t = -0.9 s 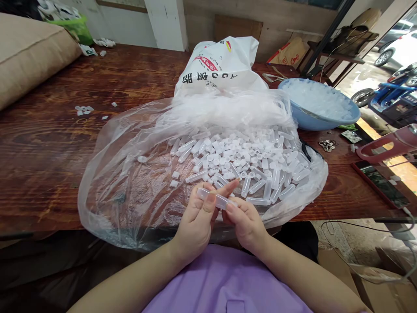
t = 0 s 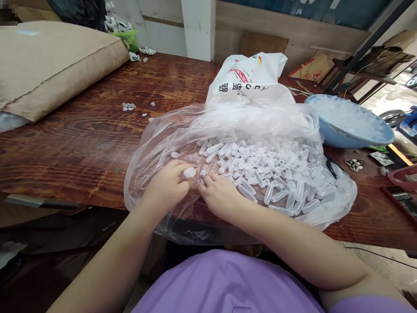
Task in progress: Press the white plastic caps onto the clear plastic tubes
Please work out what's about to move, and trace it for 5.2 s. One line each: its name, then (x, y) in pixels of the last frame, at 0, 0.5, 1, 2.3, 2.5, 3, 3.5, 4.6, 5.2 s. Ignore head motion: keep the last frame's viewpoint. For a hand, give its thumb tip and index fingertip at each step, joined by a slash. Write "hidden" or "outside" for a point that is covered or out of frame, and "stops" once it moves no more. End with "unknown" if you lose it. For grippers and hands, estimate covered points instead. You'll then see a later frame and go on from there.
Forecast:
clear plastic tube: (188, 173) (204, 180) (224, 189) (220, 204) (211, 214) (182, 186) hidden (222, 186) (232, 195)
clear plastic tube: (225, 182) (231, 188) (239, 197) (243, 206) (236, 207) hidden hidden (228, 189) (238, 197)
clear plastic tube: hidden hidden hidden hidden hidden hidden hidden (246, 194) (258, 200)
left hand: (191, 173)/(195, 172) (222, 177)/(227, 173) (246, 191)/(235, 190) (238, 203)/(234, 201) (228, 210)/(228, 204) (191, 191)/(190, 189) (216, 161)/(214, 158) (243, 186)/(245, 182) (260, 194)/(257, 189)
right hand: (202, 191)/(200, 190) (235, 206)/(230, 206) (256, 213)/(250, 206) (248, 210)/(254, 219) (241, 194)/(252, 218) (198, 176)/(200, 178) (213, 199)/(209, 200) (257, 213)/(251, 205) (267, 207)/(257, 206)

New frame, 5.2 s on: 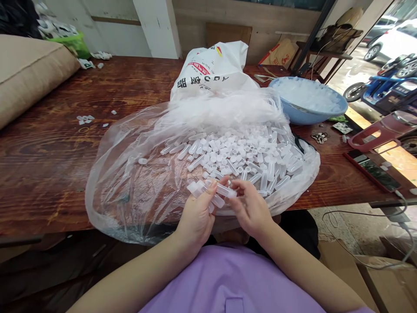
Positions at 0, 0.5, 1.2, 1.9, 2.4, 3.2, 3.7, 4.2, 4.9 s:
clear plastic tube: (195, 190) (184, 194) (126, 199) (175, 186) (193, 200) (222, 237) hidden hidden hidden
clear plastic tube: (204, 190) (194, 192) (138, 199) (186, 187) (203, 196) (220, 222) hidden hidden hidden
clear plastic tube: (223, 190) (216, 190) (150, 197) (195, 201) hidden hidden hidden hidden hidden
clear plastic tube: hidden hidden hidden (203, 184) (222, 201) (243, 232) hidden hidden hidden
left hand: (221, 183)/(221, 179) (210, 184)/(207, 185) (158, 187)/(153, 185) (199, 186)/(197, 184) (218, 198)/(213, 195) (239, 231)/(238, 228) unknown
right hand: (230, 194)/(227, 196) (217, 192)/(226, 217) (185, 169)/(185, 172) (211, 187)/(200, 178) (221, 207)/(219, 202) (249, 208)/(249, 222) (249, 172)/(251, 169) (257, 183)/(254, 174) (236, 205)/(231, 199)

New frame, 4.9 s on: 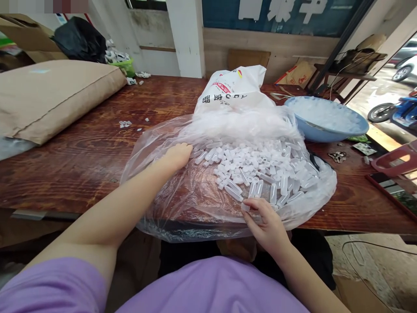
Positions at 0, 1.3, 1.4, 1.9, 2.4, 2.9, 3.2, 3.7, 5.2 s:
clear plastic tube: hidden (233, 218) (229, 212) (228, 220) (223, 222) (237, 201) (234, 208) (229, 225) (220, 209)
clear plastic tube: hidden hidden hidden hidden hidden hidden hidden (240, 217) (233, 211)
left hand: (186, 153)/(191, 152) (233, 213)/(231, 215) (231, 212)/(229, 215) (229, 217)/(227, 220) (225, 226)/(225, 229) (229, 197)/(233, 195) (226, 205)/(228, 203) (225, 222)/(241, 215) (239, 212)/(238, 221)
right hand: (247, 212)/(242, 205) (249, 210)/(242, 221) (244, 215)/(238, 218) (239, 214)/(239, 232) (226, 212)/(235, 232) (239, 183)/(233, 184) (244, 190)/(239, 183) (250, 217)/(245, 221) (230, 232)/(239, 195)

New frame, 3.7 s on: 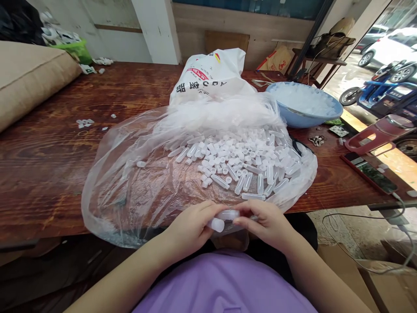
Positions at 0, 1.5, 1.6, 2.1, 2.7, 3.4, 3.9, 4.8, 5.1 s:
clear plastic tube: (217, 224) (205, 211) (207, 215) (212, 213) (225, 200) (206, 240) (216, 254) (240, 260) (242, 221)
clear plastic tube: (227, 215) (218, 212) (220, 216) (220, 217) (226, 194) (219, 229) (227, 242) (251, 258) hidden
clear plastic tube: (220, 182) (220, 182) (220, 182) (220, 182) (220, 182) (223, 214) (234, 222) (255, 253) hidden
left hand: (212, 223)/(229, 212) (224, 212)/(225, 220) (227, 213)/(225, 223) (227, 215)/(228, 216) (215, 194)/(217, 195) (205, 224)/(225, 210) (223, 227)/(230, 223) (238, 265)/(252, 258) (241, 224)/(245, 213)
right hand: (237, 214)/(232, 219) (217, 233)/(223, 194) (215, 241)/(222, 194) (218, 238)/(223, 196) (231, 179)/(229, 176) (239, 219)/(226, 214) (240, 219)/(234, 226) (257, 237)/(253, 256) (279, 237)/(272, 238)

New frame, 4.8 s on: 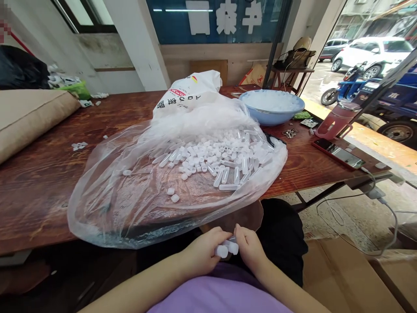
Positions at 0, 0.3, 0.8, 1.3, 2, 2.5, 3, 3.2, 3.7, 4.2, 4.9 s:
clear plastic tube: (222, 251) (227, 217) hidden hidden hidden hidden hidden hidden hidden hidden hidden
clear plastic tube: (228, 187) (228, 187) (228, 187) (228, 187) (228, 187) (228, 187) (227, 206) (227, 215) (226, 244) (229, 250) (217, 245)
left hand: (219, 256)/(234, 247) (226, 220)/(230, 210) (228, 228)/(232, 213) (131, 189)/(141, 182) (154, 166)/(156, 164) (215, 170)/(216, 173) (228, 193)/(231, 188) (228, 193)/(230, 192) (229, 253)/(230, 259) (223, 255)/(227, 259) (217, 248)/(222, 252)
right hand: (236, 225)/(235, 247) (259, 224)/(254, 227) (255, 230)/(251, 234) (165, 200)/(172, 193) (184, 196)/(180, 188) (183, 197)/(178, 191) unknown

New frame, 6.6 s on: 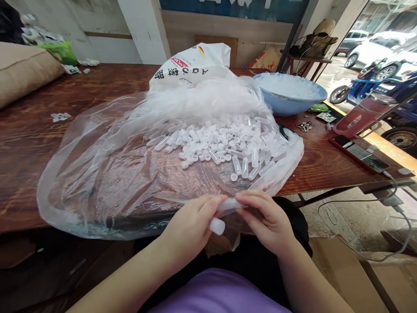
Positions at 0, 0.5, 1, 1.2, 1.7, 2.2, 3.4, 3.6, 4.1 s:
clear plastic tube: (217, 226) (194, 231) (207, 245) (209, 247) (217, 245) (208, 243) (189, 243) (195, 246) (200, 241)
clear plastic tube: (229, 205) (214, 245) (222, 240) (224, 244) (224, 238) (213, 237) (198, 235) (203, 238) (209, 237)
clear plastic tube: (245, 168) (245, 168) (245, 168) (245, 168) (245, 168) hidden (211, 228) (218, 233) (223, 238)
white plastic cap: (240, 203) (224, 244) (232, 241) hidden hidden hidden hidden hidden hidden
white plastic cap: (234, 177) (234, 177) (234, 177) (234, 177) (234, 177) (234, 177) (232, 186) (232, 198) (233, 236)
left hand: (215, 214)/(226, 202) (214, 250)/(217, 256) (213, 244)/(225, 241) (216, 249)/(227, 248) (211, 247)/(224, 242) (223, 244)/(214, 253) (213, 239)/(219, 228) (215, 241)/(222, 231) (223, 244)/(225, 245)
right hand: (242, 211)/(234, 201) (229, 254)/(218, 246) (231, 238)/(233, 248) (229, 244)/(232, 251) (224, 224)/(228, 247) (232, 162)/(239, 166) (229, 190)/(226, 184) (231, 228)/(217, 217) (230, 245)/(224, 238)

